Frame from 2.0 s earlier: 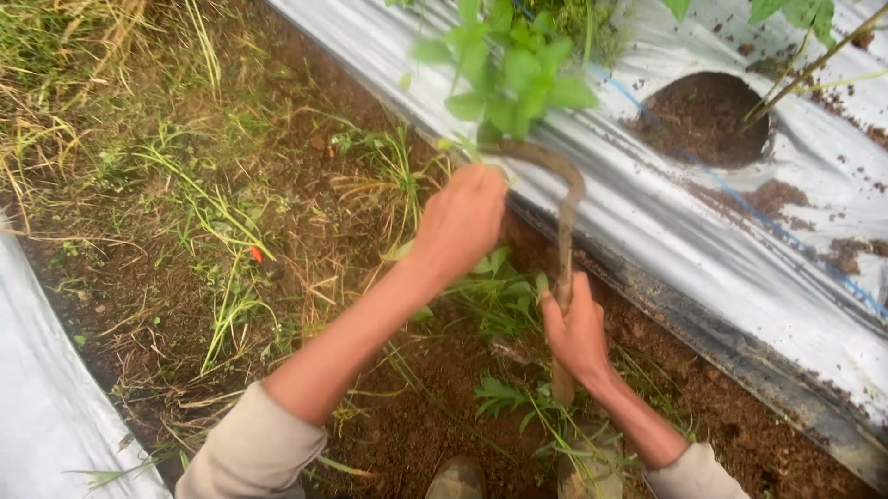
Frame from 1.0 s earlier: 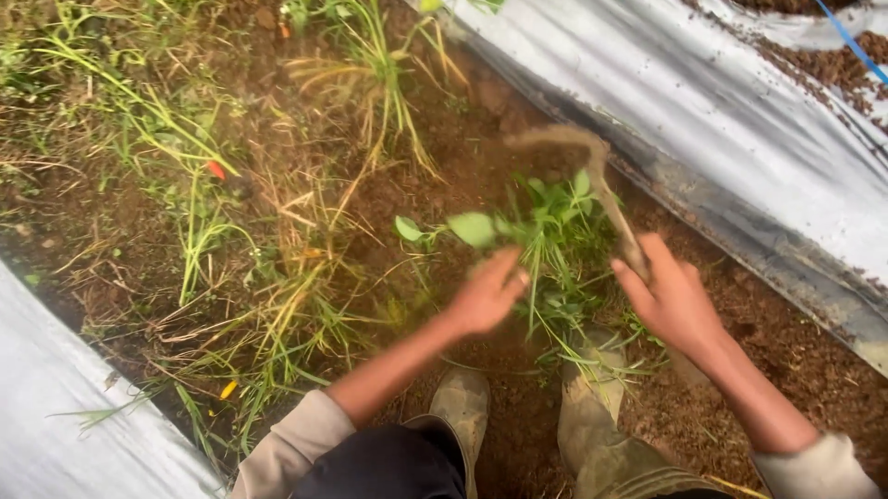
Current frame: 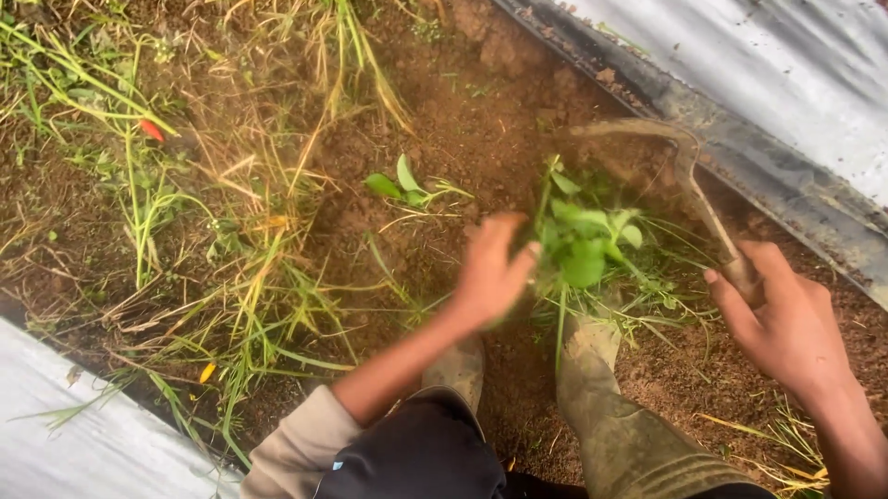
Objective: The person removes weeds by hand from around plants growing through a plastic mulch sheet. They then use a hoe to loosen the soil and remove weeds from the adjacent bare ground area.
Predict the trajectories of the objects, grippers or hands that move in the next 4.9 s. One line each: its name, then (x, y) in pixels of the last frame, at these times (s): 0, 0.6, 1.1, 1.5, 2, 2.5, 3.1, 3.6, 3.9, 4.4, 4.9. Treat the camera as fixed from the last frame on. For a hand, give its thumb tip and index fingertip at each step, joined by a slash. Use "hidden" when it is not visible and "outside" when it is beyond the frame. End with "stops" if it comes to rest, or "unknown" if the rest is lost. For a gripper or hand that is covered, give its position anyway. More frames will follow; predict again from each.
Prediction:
sickle with wooden handle: (698, 201) (667, 202) (646, 226) (722, 249) outside outside (733, 119) (617, 129) (513, 172) (497, 242) (527, 304)
bunch of leafy green weeds: (590, 247) (563, 243) (576, 250) (583, 253) (572, 263) (561, 257) (423, 287) (453, 394) (454, 463) (425, 470) (422, 472)
left hand: (536, 244)/(528, 221) (500, 271)/(497, 239) (529, 265)/(520, 215) (534, 254)/(530, 207) (559, 282)/(636, 324) (550, 276)/(584, 273) (424, 325)/(409, 309) (460, 428)/(429, 418) (489, 450)/(441, 437) (489, 359)/(463, 338) (483, 350)/(452, 322)
right hand: (715, 287)/(728, 271) (683, 283)/(694, 272) (676, 294)/(679, 296) (746, 325)/(762, 300) (861, 446)/(859, 442) outside (722, 188)/(728, 164) (623, 175)/(625, 170) (519, 202)/(521, 204) (524, 268)/(527, 263) (565, 320)/(568, 316)

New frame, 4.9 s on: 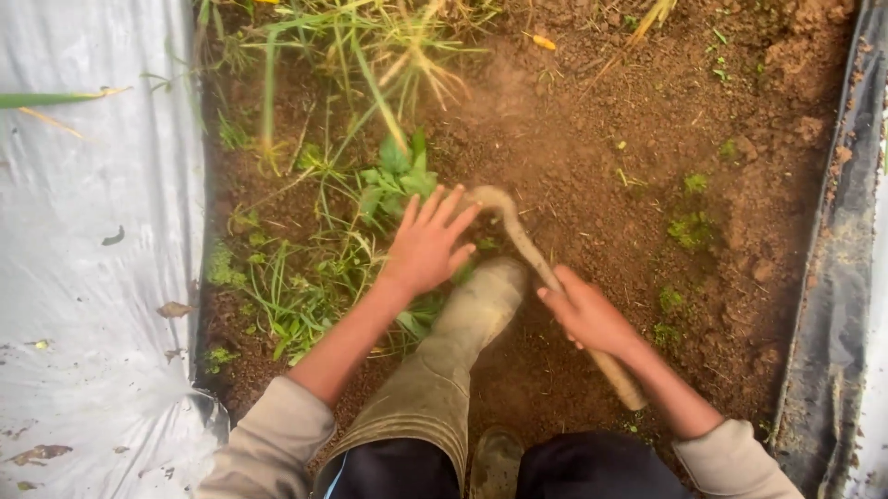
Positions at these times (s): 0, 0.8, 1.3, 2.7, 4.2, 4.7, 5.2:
sickle with wooden handle: (534, 258) (473, 228) (509, 98) (583, 82) (516, 218) (493, 145) (533, 158)
bunch of leafy green weeds: (340, 270) (366, 285) stops
clump of long grass: (375, 39) (375, 39) (375, 39) (375, 39) outside outside outside
left hand: (472, 249)/(479, 205) (400, 224)/(388, 186) (371, 284)/(354, 259) (405, 273)/(412, 222) (367, 91)/(364, 26) (359, 80)/(352, 21) (355, 86)/(350, 28)
right hand: (547, 295)/(550, 296) (496, 259)/(504, 259) (510, 137)/(512, 143) (571, 116)/(565, 122) (526, 251)/(529, 258) (487, 184)/(486, 192) (535, 193)/(534, 208)

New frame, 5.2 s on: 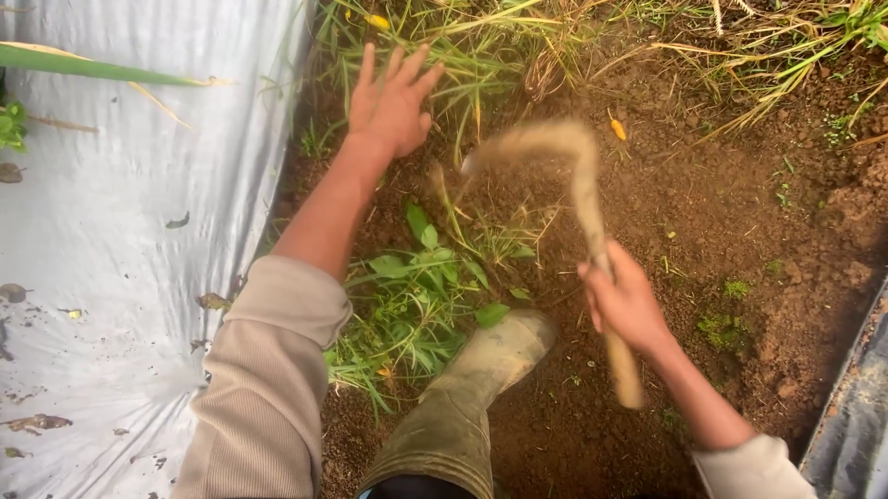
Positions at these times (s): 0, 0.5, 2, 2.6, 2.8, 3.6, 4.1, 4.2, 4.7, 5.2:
sickle with wooden handle: (591, 229) (511, 300) (621, 213) (633, 153) (610, 211) (656, 137) (685, 128) (653, 127) (588, 160) (594, 157)
clump of long grass: (472, 49) (467, 58) (455, 69) (488, 49) (479, 71) (487, 55) stops
left hand: (435, 120)/(444, 65) (429, 124)/(434, 71) (427, 137)/(431, 88) (460, 121)/(472, 70) (432, 124)/(438, 70) (428, 129)/(433, 65) (431, 131)/(431, 66) (432, 130)/(432, 65) (429, 128)/(428, 72) (430, 127)/(429, 72)
right hand: (585, 262)/(581, 276) (525, 334)/(524, 336) (600, 252)/(597, 262) (593, 188)/(590, 191) (579, 243)/(576, 247) (622, 174)/(616, 173) (637, 156)/(629, 156) (602, 167)/(593, 172) (574, 184)/(571, 183) (574, 178)/(571, 180)

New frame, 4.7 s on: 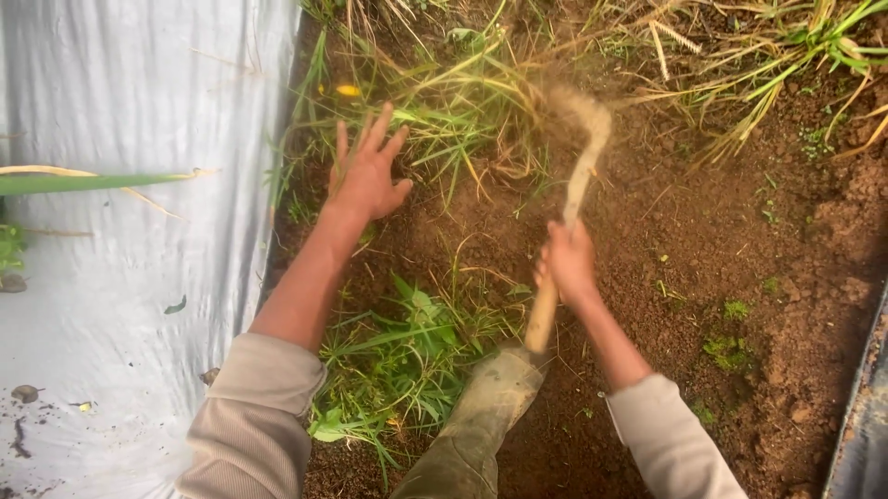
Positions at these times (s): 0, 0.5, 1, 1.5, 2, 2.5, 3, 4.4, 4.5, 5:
sickle with wooden handle: (574, 197) (580, 194) (587, 182) (599, 195) (577, 197) (595, 188) (516, 306) (499, 325) (526, 317) (571, 248)
clump of long grass: (458, 108) (460, 108) (460, 103) (455, 106) (456, 108) (452, 107) (454, 107) (419, 123) stops
left hand: (414, 186)/(407, 132) (415, 184)/(408, 132) (413, 183)/(408, 131) (415, 184)/(409, 132) (417, 183)/(410, 132) (414, 185)/(409, 134) (415, 184)/(409, 134) (431, 289)/(420, 253) (428, 305)/(419, 272) (409, 314)/(410, 301)
right hand: (564, 222)/(561, 220) (562, 216)/(561, 217) (571, 211)/(570, 213) (580, 231)/(577, 233) (561, 224)/(558, 226) (574, 221)/(569, 224) (520, 350)/(523, 344) (510, 364)/(506, 358) (537, 359)/(533, 354) (569, 289)/(573, 282)

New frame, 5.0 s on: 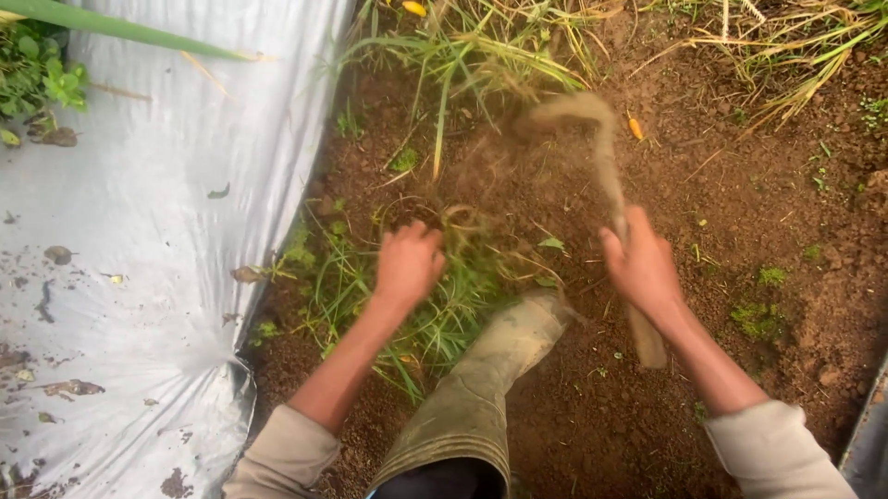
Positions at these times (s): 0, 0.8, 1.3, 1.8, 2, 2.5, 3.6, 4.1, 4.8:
sickle with wooden handle: (613, 197) (622, 194) (741, 220) (697, 198) (707, 183) (659, 145) (651, 143) (675, 138) (703, 5)
bunch of leafy green weeds: (416, 302) (416, 292) (413, 290) (443, 282) stops
clump of long grass: (465, 58) (465, 58) (465, 58) (465, 58) (482, 41) (481, 34) (487, 15) (498, 9) (439, 33)
left hand: (435, 253)/(437, 241) (516, 234)/(515, 188) (463, 260)/(450, 241) (530, 194)/(555, 169) (526, 107)/(561, 79) (480, 49)/(483, 7) (566, 94)/(577, 82) (562, 44)/(619, 14) outside
right hand: (606, 238)/(609, 234) (621, 240)/(622, 234) (704, 257)/(701, 258) (669, 228)/(664, 232) (675, 216)/(673, 220) (620, 179)/(615, 182) (617, 177)/(612, 180) (636, 173)/(637, 178) (658, 33)/(647, 31)

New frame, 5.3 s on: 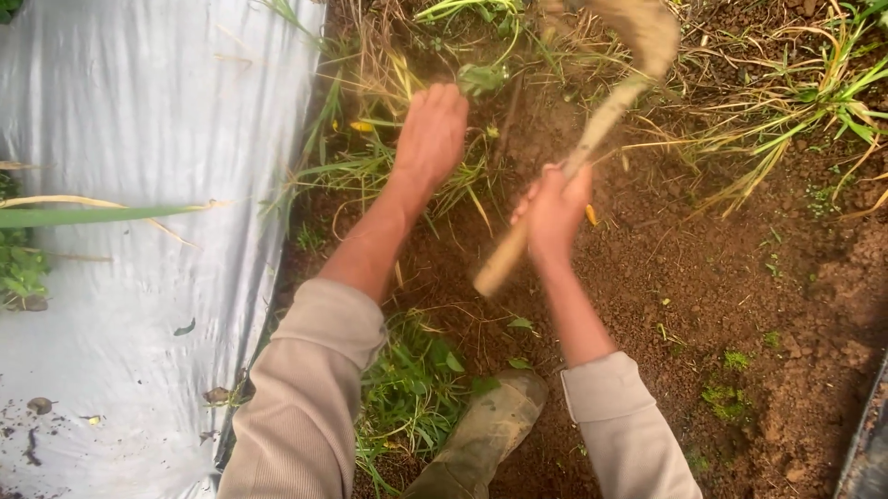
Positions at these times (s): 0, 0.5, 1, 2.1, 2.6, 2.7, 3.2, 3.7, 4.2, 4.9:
sickle with wooden handle: (594, 132) (580, 164) (656, 209) (525, 346) (655, 286) (635, 291) (637, 357) (702, 360) (683, 353) (717, 358)
bunch of leafy green weeds: (409, 385) (409, 385) (409, 385) (409, 385) (409, 385) (409, 385) (409, 385) (370, 389) (357, 368) (357, 368)
clump of long grass: (395, 139) (402, 139) (405, 145) (403, 158) (405, 177) (404, 179) (427, 226) stops
left hand: (445, 113)/(453, 121) (452, 137)/(451, 135) (454, 151)/(454, 139) (474, 185)/(476, 138) (476, 214)/(478, 179) (481, 223)/(484, 185) (547, 338)/(554, 310) (459, 391)/(445, 379) (474, 411)/(484, 396) (563, 372)/(554, 341)
right hand: (548, 168)/(544, 164) (556, 212)/(565, 207) (618, 245)/(618, 241) (529, 380)/(520, 381) (624, 317)/(621, 323) (610, 323)/(608, 333) (619, 394)/(614, 393) (673, 392)/(671, 392) (660, 385)/(658, 391) (689, 384)/(687, 385)

